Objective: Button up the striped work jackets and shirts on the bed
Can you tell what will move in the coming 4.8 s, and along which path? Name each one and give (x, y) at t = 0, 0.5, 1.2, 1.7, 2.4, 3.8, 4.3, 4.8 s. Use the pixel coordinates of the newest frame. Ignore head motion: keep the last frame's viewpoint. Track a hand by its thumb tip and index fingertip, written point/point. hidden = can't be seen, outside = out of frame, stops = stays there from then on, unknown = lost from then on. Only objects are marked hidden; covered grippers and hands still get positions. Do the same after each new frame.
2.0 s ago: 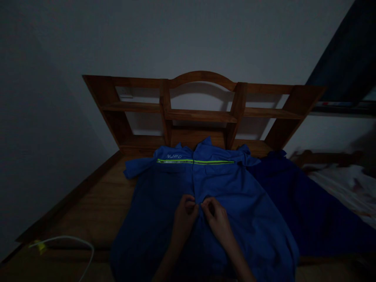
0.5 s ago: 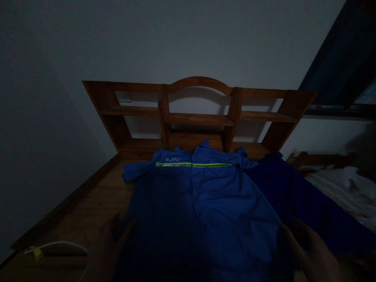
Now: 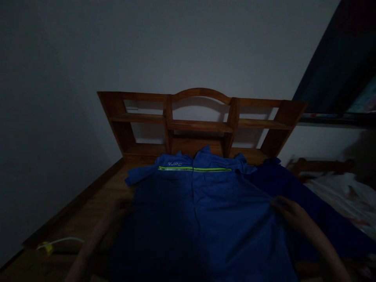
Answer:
blue work shirt with reflective stripe: (197, 211) (197, 203) (198, 205) (197, 204) (197, 204) stops
right hand: (272, 203)/(270, 201) (256, 180)/(258, 172) (216, 222)/(207, 216) (215, 224)/(207, 218) (217, 226)/(210, 215) (208, 215)/(204, 217) (208, 218)/(205, 218) (208, 220)/(205, 219)

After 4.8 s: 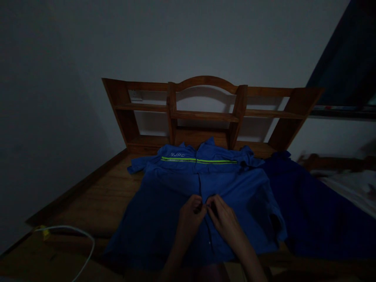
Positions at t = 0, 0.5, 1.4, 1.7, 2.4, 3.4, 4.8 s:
left hand: (204, 206)/(205, 204) (206, 204)/(205, 203) (204, 206)/(203, 204) (203, 206)/(203, 203) (203, 205)/(201, 204) (204, 204)/(201, 198) (209, 210)/(206, 211)

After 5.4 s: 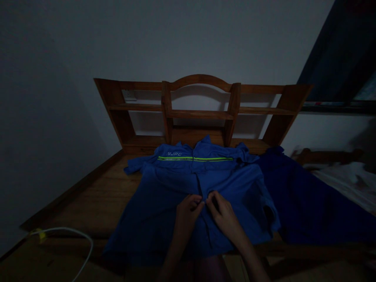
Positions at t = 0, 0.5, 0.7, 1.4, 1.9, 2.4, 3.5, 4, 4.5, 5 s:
left hand: (203, 203)/(203, 201) (204, 202)/(202, 205) (204, 201)/(201, 205) (203, 199)/(202, 207) (205, 233)/(209, 230) (203, 245)/(208, 233) (205, 223)/(204, 224) (207, 234)/(207, 237) (214, 238)/(214, 237) (205, 234)/(207, 234)
right hand: (210, 200)/(209, 202) (210, 198)/(209, 195) (214, 197)/(211, 193) (216, 214)/(213, 216) (220, 256)/(211, 236) (219, 251)/(212, 237) (227, 230)/(225, 225) (228, 233)/(227, 230) (226, 235)/(226, 235) (217, 240)/(211, 234)

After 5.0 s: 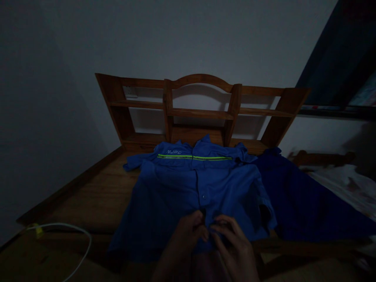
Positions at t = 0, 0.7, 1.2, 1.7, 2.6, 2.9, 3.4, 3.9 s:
right hand: (216, 235)/(210, 230) (217, 231)/(213, 235) (214, 231)/(211, 235) (212, 234)/(210, 236) (212, 232)/(211, 234) (212, 231)/(209, 231) (213, 230)/(209, 230) (215, 227)/(211, 229)

